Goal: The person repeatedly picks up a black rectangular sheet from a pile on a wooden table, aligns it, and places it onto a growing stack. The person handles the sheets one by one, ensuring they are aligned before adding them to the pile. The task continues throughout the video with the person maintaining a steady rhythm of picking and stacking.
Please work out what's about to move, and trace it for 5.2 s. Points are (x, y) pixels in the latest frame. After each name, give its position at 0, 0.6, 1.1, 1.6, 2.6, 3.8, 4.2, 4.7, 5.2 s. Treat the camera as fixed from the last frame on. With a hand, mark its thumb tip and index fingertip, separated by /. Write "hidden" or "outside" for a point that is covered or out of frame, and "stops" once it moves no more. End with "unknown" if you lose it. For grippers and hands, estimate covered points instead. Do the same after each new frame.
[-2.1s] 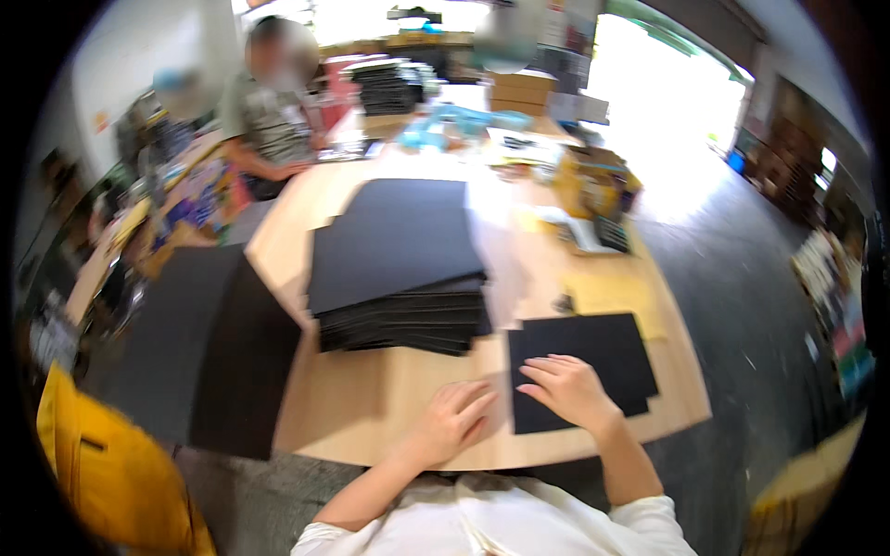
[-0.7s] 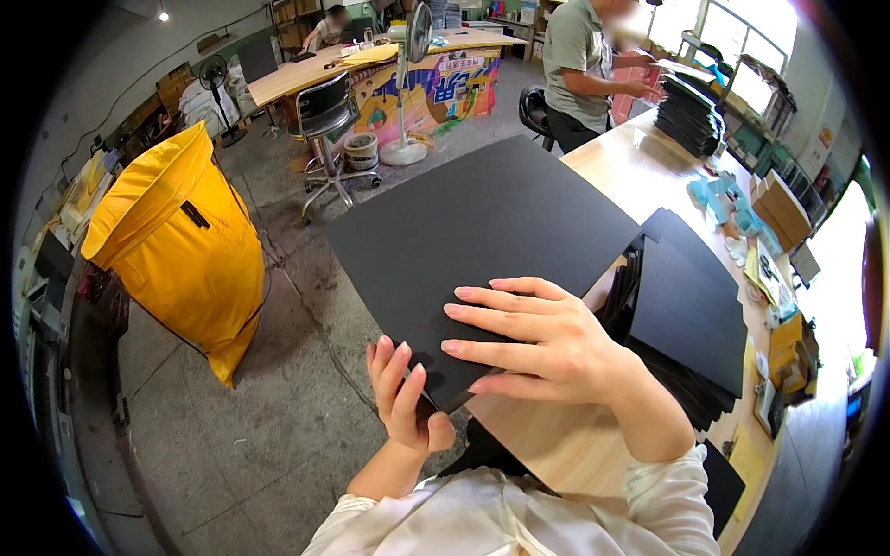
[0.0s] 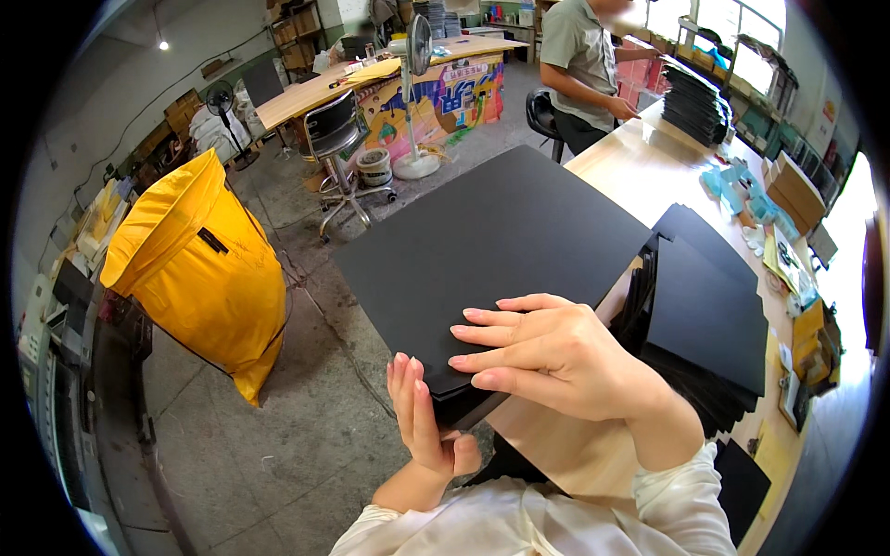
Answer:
black sheets: (487, 261) (491, 256) (494, 256) (498, 252) (497, 252) (498, 251) (493, 249) (529, 249) (793, 287)
left hand: (459, 440)/(413, 379) (483, 433)/(411, 377) (480, 434)/(402, 380) (495, 438)/(392, 376) (487, 431)/(376, 371) (495, 427)/(402, 395) (497, 429)/(446, 404) (483, 405)/(431, 377) (542, 517)/(507, 487)
right hand: (486, 382)/(467, 365) (489, 385)/(468, 367) (484, 377)/(441, 345) (502, 371)/(450, 354) (490, 378)/(448, 336) (488, 390)/(449, 342) (489, 388)/(451, 345) (494, 356)/(454, 337) (847, 400)/(837, 397)

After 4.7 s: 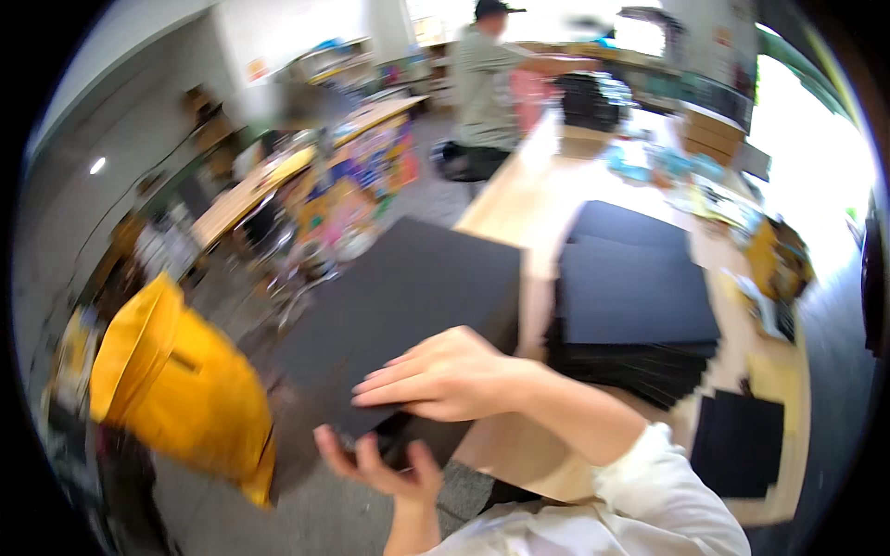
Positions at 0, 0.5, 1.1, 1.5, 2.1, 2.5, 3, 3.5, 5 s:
black sheets: (396, 313) (712, 236) (787, 418) (754, 440) (750, 433) stops
left hand: (415, 444)/(363, 431) (477, 520)/(431, 500) (685, 492)/(700, 478) (684, 493)/(702, 473) (409, 491)/(385, 479) (392, 473)/(366, 444) (415, 471)/(352, 433) (427, 467)/(351, 439) (429, 464)/(349, 440)
right hand: (405, 402)/(362, 396) (803, 297)/(790, 300) (750, 463)/(751, 451) (730, 470)/(735, 456) (454, 453)/(426, 436) (399, 444)/(374, 430) (381, 432)/(375, 425) stops

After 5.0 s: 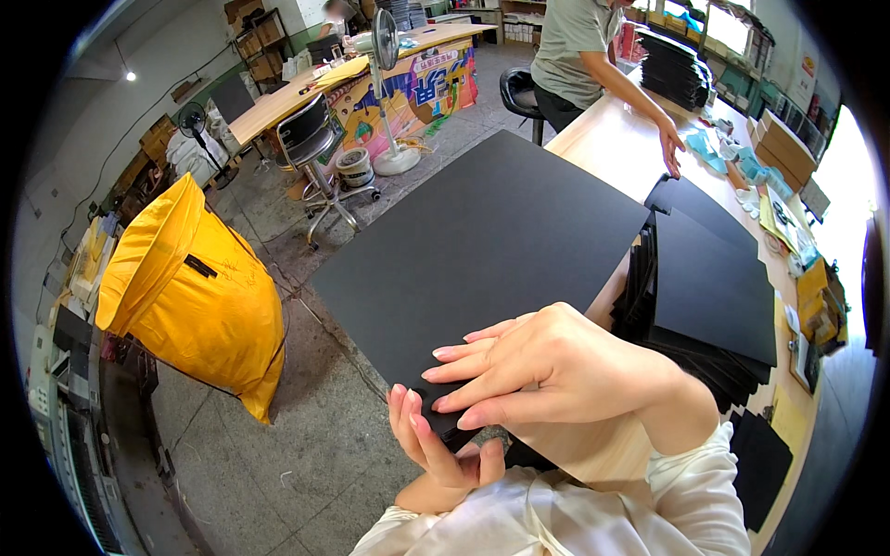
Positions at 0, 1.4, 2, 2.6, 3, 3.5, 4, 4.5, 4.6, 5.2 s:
bundle of black sheets: (761, 464) (761, 464) (761, 464) (761, 464) (746, 484) (736, 475) (727, 493) (752, 489) (758, 490) (742, 484)
black sheets: (480, 253) (478, 255) (509, 244) hidden (746, 481) hidden hidden hidden hidden hidden
left hand: (501, 447)/(411, 410) (492, 453)/(407, 425) (471, 437)/(411, 390) (684, 471)/(693, 447) (705, 466)/(714, 434) (730, 452)/(724, 420) (714, 456)/(719, 413) (736, 463)/(737, 435) (741, 467)/(747, 442) (715, 478)/(729, 441)
right hand: (476, 423)/(457, 403) (475, 420)/(459, 402) (492, 373)/(453, 366) unknown

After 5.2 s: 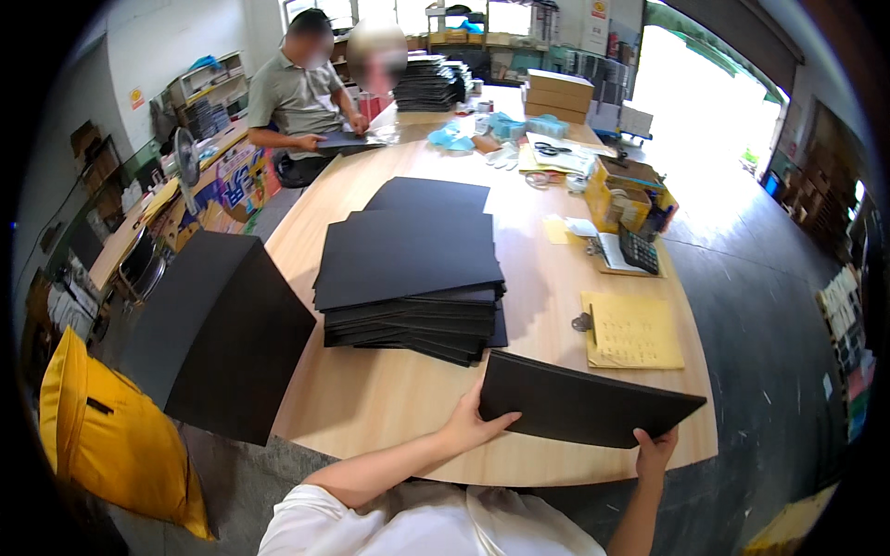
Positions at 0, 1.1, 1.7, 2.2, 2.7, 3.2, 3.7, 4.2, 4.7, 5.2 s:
bundle of black sheets: (584, 403) (418, 250) (407, 249) stops
black sheets: (181, 313) (181, 313) (181, 313) (172, 319) (166, 315) (163, 312) (159, 310) (155, 310) stops
left hand: (518, 414)/(508, 373) (356, 242)/(341, 210) (279, 428)/(270, 429) (169, 439)/(159, 417) (192, 428)/(158, 400) (200, 427)/(157, 404) (202, 426)/(156, 406) (202, 420)/(154, 404) (204, 421)/(155, 404) (209, 423)/(153, 405)
right hand: (631, 432)/(658, 403) (479, 247)/(502, 226) (265, 332)/(241, 322) (178, 402)/(164, 395) (158, 384)/(157, 385) stops

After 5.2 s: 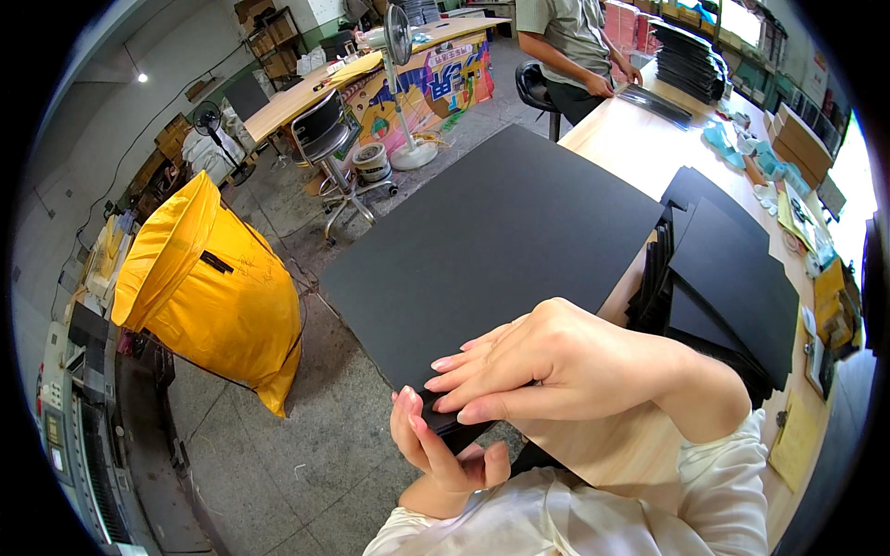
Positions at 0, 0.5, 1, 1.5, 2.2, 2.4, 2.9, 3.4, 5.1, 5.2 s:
black sheets: (487, 250) (482, 249) (491, 252) (658, 336) (744, 485) (749, 492) (771, 479) stops
left hand: (503, 448)/(408, 413) (506, 453)/(418, 421) (509, 451)/(435, 421) (539, 472)/(445, 434) (673, 454)/(692, 445) (643, 460)/(654, 447) (460, 480)/(416, 456) (474, 452)/(416, 406) (513, 451)/(411, 414) (513, 451)/(411, 414)
right hand: (475, 415)/(460, 406) (478, 417)/(450, 402) (481, 423)/(455, 400) (589, 366)/(550, 335) (699, 519)/(711, 503) (712, 502)/(729, 488) (509, 444)/(472, 418) (482, 416)/(452, 395) (476, 419)/(462, 404) (476, 419)/(462, 404)

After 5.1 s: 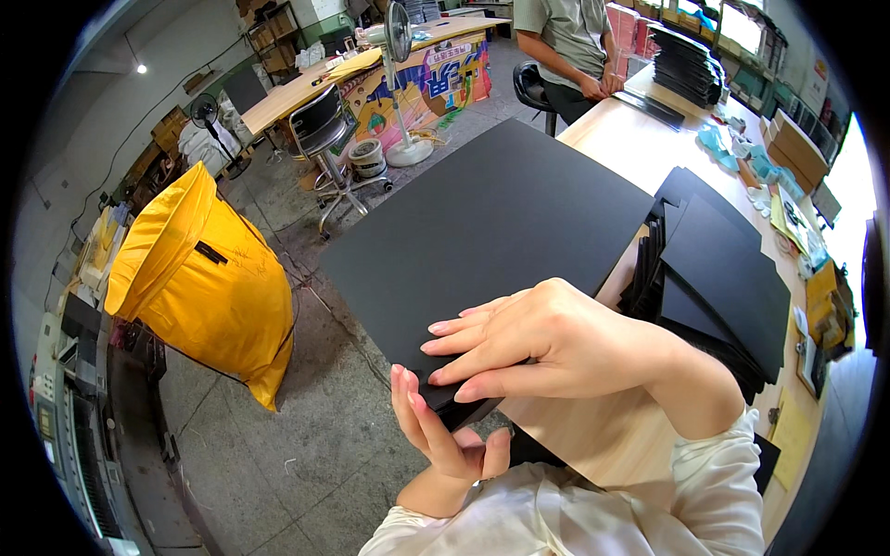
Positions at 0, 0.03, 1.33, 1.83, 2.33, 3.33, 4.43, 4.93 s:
black sheets: (480, 236) (480, 236) (492, 241) (830, 190) hidden (764, 467) stops
left hand: (507, 433)/(408, 391) (507, 433)/(408, 391) (497, 435)/(440, 406) (454, 422)/(418, 403) (688, 490)/(702, 481) (453, 456)/(422, 439) (480, 435)/(407, 383) (485, 429)/(405, 386)
right hand: (473, 393)/(459, 380) (473, 393)/(459, 380) (480, 392)/(446, 356) unknown

